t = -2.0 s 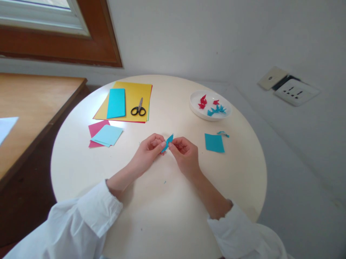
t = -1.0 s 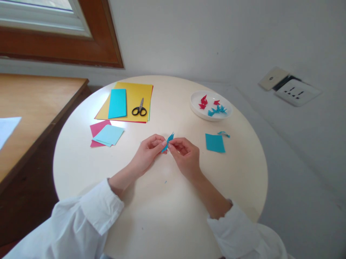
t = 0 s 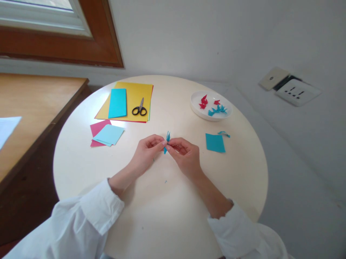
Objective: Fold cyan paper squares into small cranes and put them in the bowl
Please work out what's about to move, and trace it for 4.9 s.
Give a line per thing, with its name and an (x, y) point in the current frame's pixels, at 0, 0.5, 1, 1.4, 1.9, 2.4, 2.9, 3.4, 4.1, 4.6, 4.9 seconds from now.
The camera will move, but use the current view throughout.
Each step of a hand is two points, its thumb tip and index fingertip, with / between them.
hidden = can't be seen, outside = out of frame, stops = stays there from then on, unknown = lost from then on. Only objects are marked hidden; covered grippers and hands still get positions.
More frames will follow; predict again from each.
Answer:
partly folded cyan paper crane: (167, 142) (166, 142) (165, 144) (167, 144) (167, 144) (166, 145) (167, 144) (167, 145) (167, 147) (168, 152) (168, 152)
left hand: (168, 142)/(166, 145) (168, 142)/(165, 146) (168, 140)/(165, 146) (170, 144)/(165, 139) (171, 144)/(167, 145) (169, 145)/(166, 149) (170, 147)/(167, 148) (169, 146)/(165, 149) (170, 147)/(167, 150) (173, 149)/(168, 154) (175, 151)/(168, 155)

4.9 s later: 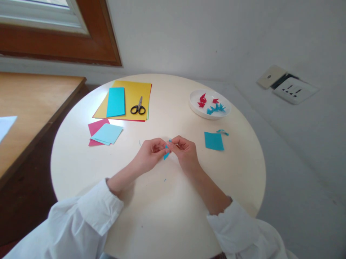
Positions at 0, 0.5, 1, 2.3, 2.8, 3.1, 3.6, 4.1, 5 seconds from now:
partly folded cyan paper crane: (167, 151) (168, 150) (168, 150) (167, 150) (163, 146) (159, 142) (159, 145) (166, 143) (167, 143)
left hand: (173, 149)/(166, 154) (173, 150)/(169, 154) (174, 151)/(170, 154) (172, 146)/(165, 152) (167, 141)/(164, 142) (161, 135)/(155, 138) (162, 138)/(152, 135) (164, 144)/(167, 142) (169, 148)/(168, 142)
right hand: (166, 143)/(170, 148) (169, 140)/(171, 146) (182, 131)/(181, 137) (169, 146)/(170, 140) (170, 146)/(171, 140) (165, 155)/(161, 150) (165, 152)/(160, 147) (168, 146)/(166, 145) (169, 146)/(167, 143)

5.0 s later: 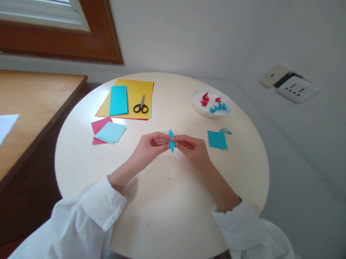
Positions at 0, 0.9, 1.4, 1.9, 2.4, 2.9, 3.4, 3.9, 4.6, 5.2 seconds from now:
left hand: (174, 146)/(173, 141) (175, 146)/(171, 142) (177, 146)/(172, 144) (177, 146)/(170, 145) (174, 142)/(166, 146) (175, 144)/(168, 143) (176, 143)/(171, 143) (173, 142)/(165, 141) (171, 140)/(169, 137) (170, 142)/(164, 140)
right hand: (174, 144)/(172, 141) (175, 146)/(170, 143) (174, 146)/(169, 142) (172, 145)/(170, 143) (171, 142)/(171, 142) (170, 140)/(172, 141) (171, 140)/(171, 143) (170, 141)/(171, 141) (171, 140)/(171, 140) (169, 145)/(166, 148)

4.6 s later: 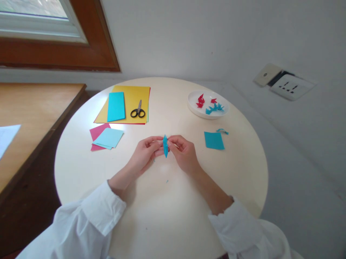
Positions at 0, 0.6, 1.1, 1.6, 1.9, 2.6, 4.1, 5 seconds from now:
right hand: (167, 143)/(167, 143) (166, 148)/(163, 151) (165, 147)/(165, 148) (164, 146)/(168, 149) (163, 147)/(167, 148) (164, 145)/(164, 148) (164, 147)/(164, 149) (164, 144)/(166, 145)

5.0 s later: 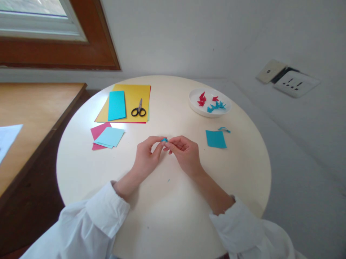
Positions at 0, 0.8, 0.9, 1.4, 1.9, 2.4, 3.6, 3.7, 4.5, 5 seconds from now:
left hand: (165, 143)/(167, 141) (166, 142)/(167, 141) (166, 141)/(167, 142) (164, 138)/(163, 138) (163, 138)/(160, 136) (164, 138)/(166, 138) (169, 143)/(170, 146) stops

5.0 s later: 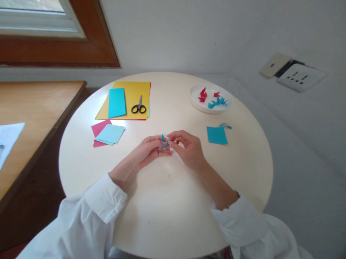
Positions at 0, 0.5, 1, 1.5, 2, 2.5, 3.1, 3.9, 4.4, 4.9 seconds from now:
partly folded cyan paper crane: (164, 142) (159, 139) (161, 139) (161, 139) (161, 138) (160, 139) (158, 138) stops
left hand: (168, 143)/(171, 143) (170, 140)/(168, 142) (167, 142)/(167, 141) (166, 140)/(166, 140) (164, 141)/(166, 140) (163, 141)/(165, 141) (163, 138)/(165, 139) (164, 136)/(163, 138) (165, 137)/(164, 141) (167, 137)/(166, 138)

